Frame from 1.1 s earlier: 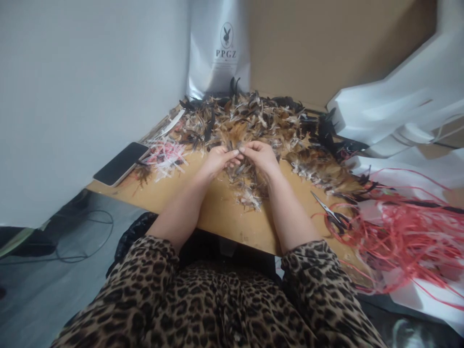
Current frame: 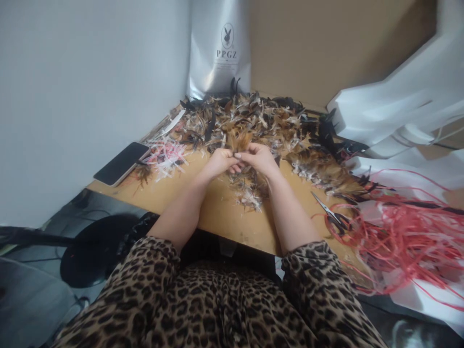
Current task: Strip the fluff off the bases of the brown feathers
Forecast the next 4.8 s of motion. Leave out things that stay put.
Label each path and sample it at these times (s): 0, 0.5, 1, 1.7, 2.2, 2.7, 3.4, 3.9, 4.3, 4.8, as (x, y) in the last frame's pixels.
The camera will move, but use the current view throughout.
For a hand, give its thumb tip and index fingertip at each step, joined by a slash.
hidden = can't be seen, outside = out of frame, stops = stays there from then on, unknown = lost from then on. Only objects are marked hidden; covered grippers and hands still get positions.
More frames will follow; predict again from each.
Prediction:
bunch of brown feathers: (241, 142) (245, 141) (244, 142) (235, 139) (238, 137) (240, 137) (236, 135) (229, 135) (218, 126) (216, 125)
left hand: (241, 161)/(243, 164) (241, 159)/(244, 161) (240, 158)/(241, 161) (240, 152)/(237, 156) (244, 154)/(239, 160) (242, 152)/(239, 157) (242, 157)/(238, 162) (232, 152)/(228, 156) (224, 143)/(223, 144) (222, 140)/(223, 139)
right hand: (235, 155)/(241, 156) (240, 151)/(242, 153) (238, 153)/(242, 151) (238, 156)/(239, 154) (240, 156)/(243, 155) (238, 145)/(246, 151) (248, 138)/(253, 147) (271, 127)/(269, 133) (245, 157)/(247, 159) (235, 162)/(235, 161)

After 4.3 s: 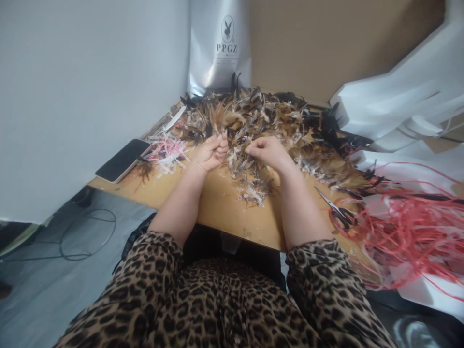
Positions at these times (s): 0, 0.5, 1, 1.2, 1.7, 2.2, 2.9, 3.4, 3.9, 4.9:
bunch of brown feathers: (219, 119) (217, 118) (214, 118) (225, 123) (230, 126) (232, 127) (233, 128) (236, 130) (238, 130) (225, 124)
single brown feather: hidden (234, 156) (241, 139) (242, 139) (242, 136) (239, 135) hidden hidden hidden hidden
left hand: (226, 136)/(225, 138) (224, 134)/(225, 133) (223, 133)/(225, 132) (228, 139)/(231, 138) (232, 145)/(234, 144) (235, 145)/(234, 146) (236, 144)/(238, 145) (239, 145)/(236, 148) (241, 147)/(238, 151) (232, 137)/(228, 143)
right hand: (247, 150)/(249, 153) (236, 156)/(236, 156) (243, 145)/(242, 147) (247, 142)/(244, 143) (249, 141)/(246, 139) (241, 138)/(245, 147) (241, 134)/(245, 141) (239, 139)/(242, 142) (237, 139)/(245, 145) (246, 146)/(243, 141)

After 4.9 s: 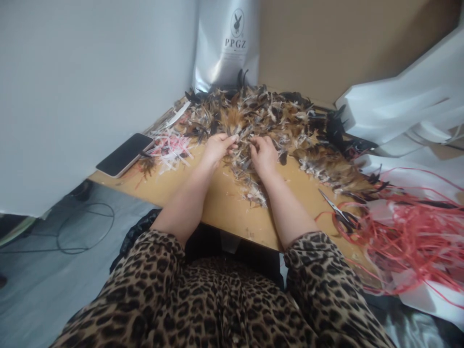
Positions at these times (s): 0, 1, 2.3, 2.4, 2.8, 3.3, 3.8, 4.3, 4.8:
bunch of brown feathers: (233, 122) (227, 119) (246, 129) (246, 130) (229, 118) (230, 120) (243, 129) (240, 125) (244, 130)
left hand: (239, 135)/(235, 142) (232, 133)/(234, 129) (250, 145)/(246, 150) (250, 146)/(246, 151) (239, 130)/(236, 137) (239, 132)/(235, 138) (247, 145)/(247, 148) (245, 140)/(245, 143) (246, 144)/(245, 148)
right hand: (253, 145)/(250, 140) (253, 134)/(253, 134) (248, 142)/(250, 144) (248, 141)/(250, 144) (252, 144)/(253, 146) (249, 145)/(249, 148) (257, 130)/(262, 137) (248, 138)/(251, 140) (247, 139)/(251, 143)

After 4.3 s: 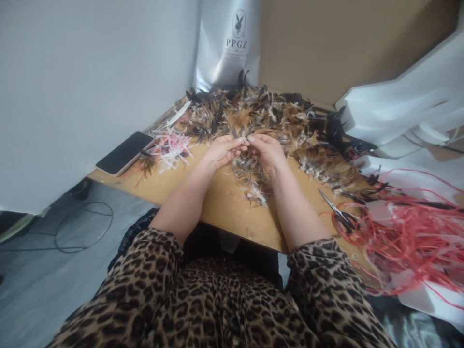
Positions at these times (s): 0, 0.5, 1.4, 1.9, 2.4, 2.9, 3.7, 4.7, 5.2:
bunch of brown feathers: (240, 124) (244, 129) (235, 119) (227, 115) (228, 116) (244, 129) (245, 126) (252, 130) (251, 130)
left hand: (245, 139)/(245, 142) (246, 143)/(245, 147) (240, 135)/(238, 138) (233, 129)/(234, 130) (235, 131)/(235, 132) (244, 146)/(248, 145) (245, 142)/(244, 145) (248, 147)/(247, 152) (249, 146)/(247, 150)
right hand: (249, 137)/(251, 139) (247, 138)/(251, 142) (247, 141)/(248, 142) (238, 157)/(237, 156) (244, 145)/(246, 148) (251, 138)/(253, 139) (248, 137)/(249, 140) (244, 146)/(247, 142) (244, 139)/(249, 147)

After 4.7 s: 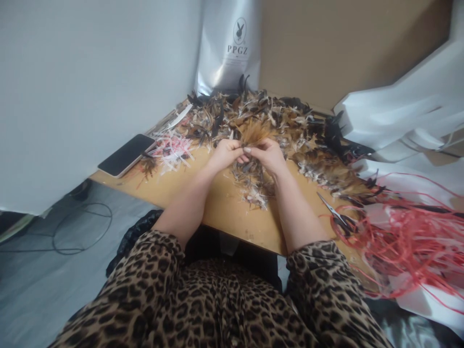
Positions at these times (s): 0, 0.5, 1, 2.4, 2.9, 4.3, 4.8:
bunch of brown feathers: (253, 134) (252, 134) (253, 134) (231, 106) (247, 128) (258, 145) (254, 140)
left hand: (248, 151)/(247, 155) (249, 150)/(248, 153) (249, 149)/(246, 156) (243, 127)/(242, 136) (252, 147)/(250, 150) (259, 161)/(245, 162) (255, 158)/(245, 160)
right hand: (244, 150)/(248, 146) (244, 143)/(249, 150) (245, 141)/(250, 147) (221, 162)/(224, 163) (265, 163)/(263, 163) (260, 166)/(262, 165) (267, 157)/(270, 157)

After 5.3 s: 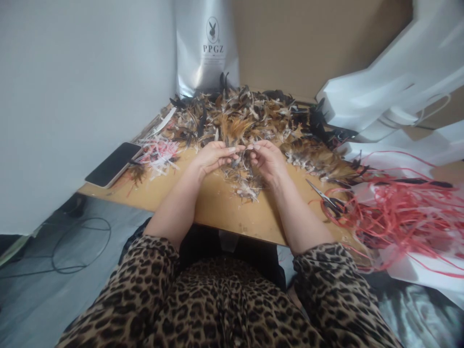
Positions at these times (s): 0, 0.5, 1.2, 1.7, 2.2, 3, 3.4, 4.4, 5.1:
bunch of brown feathers: (234, 131) (240, 137) (241, 149) (240, 163) (253, 173) (262, 166) (251, 144) (243, 143) (239, 154)
left hand: (237, 150)/(237, 150) (239, 154)/(241, 154) (242, 164)/(242, 163) (243, 170)/(241, 173) (250, 179)/(246, 181) (254, 176)/(250, 179) (245, 155)/(243, 159) (239, 151)/(237, 157) (236, 161)/(239, 166)
right hand: (253, 146)/(258, 147) (256, 143)/(261, 144) (243, 152)/(244, 150) (236, 162)/(237, 161) (247, 159)/(249, 156) (242, 157)/(245, 157) (241, 159)/(243, 157) (239, 159)/(238, 160) (239, 160)/(239, 165)

